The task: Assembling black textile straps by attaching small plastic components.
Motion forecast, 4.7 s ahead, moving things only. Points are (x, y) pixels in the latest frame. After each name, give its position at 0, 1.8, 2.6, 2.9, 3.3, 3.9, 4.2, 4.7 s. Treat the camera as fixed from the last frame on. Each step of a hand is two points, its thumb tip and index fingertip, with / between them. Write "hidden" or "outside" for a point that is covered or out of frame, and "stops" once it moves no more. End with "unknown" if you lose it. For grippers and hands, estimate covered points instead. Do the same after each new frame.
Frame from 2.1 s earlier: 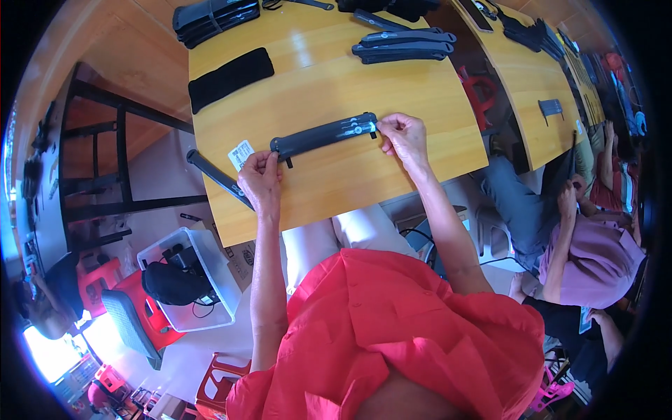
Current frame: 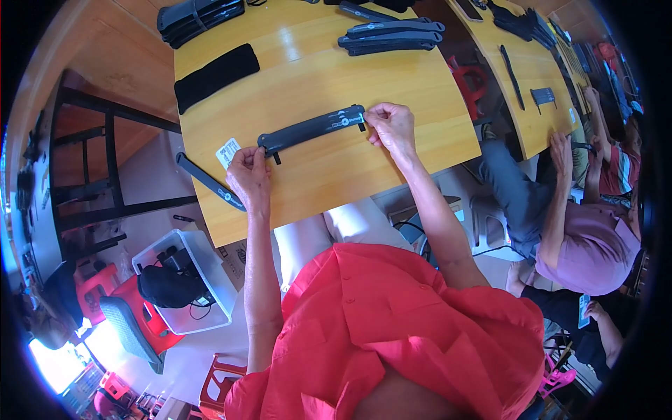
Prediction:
left hand: (260, 148)/(260, 152) (260, 148)/(259, 153) (260, 149)/(257, 154) (261, 149)/(258, 155) (260, 149)/(257, 155) (253, 146)/(253, 148) (313, 165)/(277, 133) (320, 169)/(281, 134)
right hand: (366, 113)/(366, 117) (366, 113)/(366, 117) (366, 113)/(366, 117) (366, 114)/(366, 117) (366, 115)/(366, 118) (372, 109)/(370, 112) (329, 146)/(336, 115) (314, 160)/(321, 121)

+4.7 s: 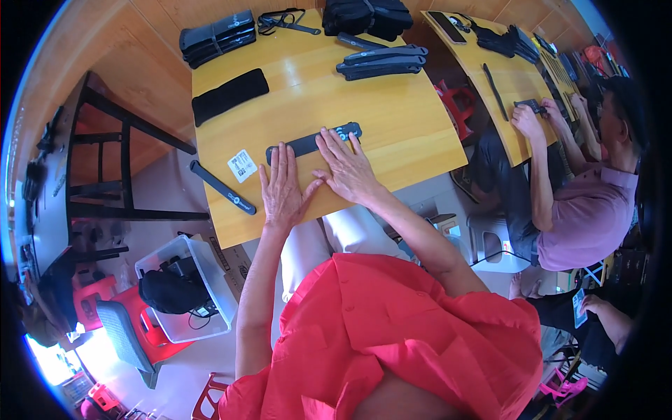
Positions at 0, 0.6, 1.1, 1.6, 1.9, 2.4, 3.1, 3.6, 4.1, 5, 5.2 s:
thin stack of black straps: (222, 188) (222, 188) (222, 188) (233, 212) (242, 209) (251, 212) (242, 213) (236, 219) (240, 221) (232, 239) (239, 228)
left hand: (321, 179)/(288, 147) (319, 181)/(286, 148) (266, 251)/(262, 242) (262, 229)/(271, 217) (267, 216)/(282, 208) (277, 216)/(294, 208) (285, 215)/(293, 211) (280, 217)/(288, 210) (284, 218)/(290, 210) (302, 240)/(284, 263) (294, 247)/(280, 265)
right hand: (316, 172)/(322, 137) (347, 153)/(353, 122) (267, 210)/(261, 185) (272, 221)/(272, 209) (302, 221)/(292, 215) (319, 228)/(307, 223) (322, 233)/(309, 225) (323, 230)/(305, 220) (319, 225)/(308, 222) (306, 239)/(303, 239) (292, 247)/(290, 249)

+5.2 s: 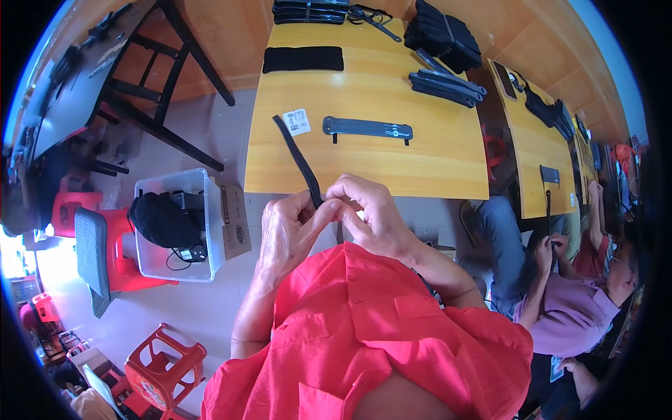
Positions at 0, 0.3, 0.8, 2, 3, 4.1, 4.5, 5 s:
thin stack of black straps: (300, 162) (307, 182) (339, 174) (286, 147) (284, 128) stops
black strap with white logo: hidden hidden hidden (445, 189) (394, 190) (368, 141) stops
left hand: (337, 205)/(312, 220) (322, 219)/(310, 241) (330, 208)/(328, 241) (283, 182)/(298, 189) (360, 197)/(359, 204) (322, 135)/(323, 136) (320, 132)/(319, 134) (319, 133)/(317, 134)
right hand: (337, 203)/(336, 203) (340, 209)/(334, 217) (338, 214)/(352, 209) (471, 184)/(466, 179) (433, 184)/(428, 171) (411, 142)/(410, 144) stops

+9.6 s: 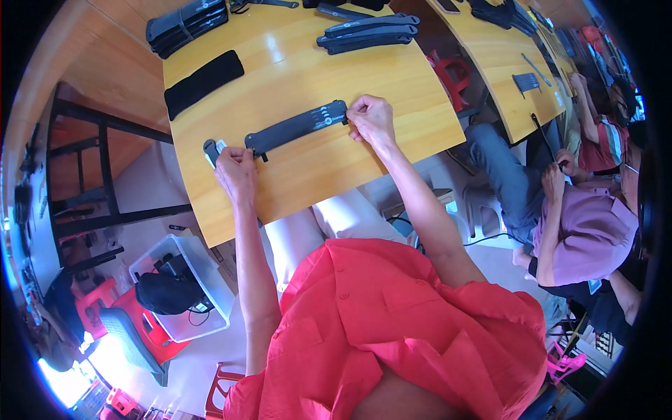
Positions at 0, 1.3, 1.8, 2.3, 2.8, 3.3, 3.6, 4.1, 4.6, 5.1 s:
thin stack of black straps: (213, 155) (213, 155) (213, 155) (231, 176) (232, 222) (233, 231) (233, 232) (232, 233) (226, 239) (227, 240)
left hand: (247, 150)/(245, 155) (310, 170)/(268, 136) (295, 164)/(246, 138) (234, 248)/(244, 238) (260, 236)/(271, 228) (263, 243)/(275, 233) (269, 243)/(278, 240) (270, 241)/(280, 239) (272, 239)/(276, 236) (274, 239)/(277, 234)
right hand: (350, 112)/(351, 115) (297, 161)/(305, 121) (312, 144)/(320, 104) (259, 224)/(245, 214) (280, 251)/(269, 235) (297, 251)/(285, 248) (299, 253)/(286, 251) (300, 250)/(288, 250) (299, 246)/(287, 246) (299, 242)/(287, 240)

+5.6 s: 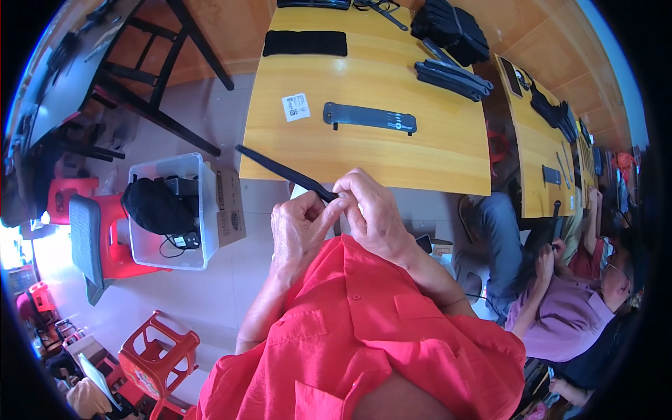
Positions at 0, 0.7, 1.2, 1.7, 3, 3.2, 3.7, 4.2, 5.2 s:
thin stack of black straps: (287, 172) (312, 168) (334, 193) (310, 239) (271, 117) stops
black strap with white logo: hidden hidden (339, 214) (468, 167) (398, 205) (392, 181) (368, 143) (368, 130) (369, 131)
left hand: (341, 200)/(323, 214) (313, 204)/(320, 221) (315, 217)/(308, 249) (224, 250)/(212, 269) (395, 196)/(394, 181) (356, 195)/(358, 195) (319, 136)/(320, 142) (317, 124)/(316, 128) (316, 126)/(315, 126)
right hand: (344, 195)/(343, 190) (322, 210)/(332, 205) (352, 195)/(360, 206) (522, 145)/(520, 157) (416, 204)/(409, 192) (436, 178)/(432, 170) (418, 149)/(419, 151) (412, 136)/(412, 137) (413, 137)/(413, 139)

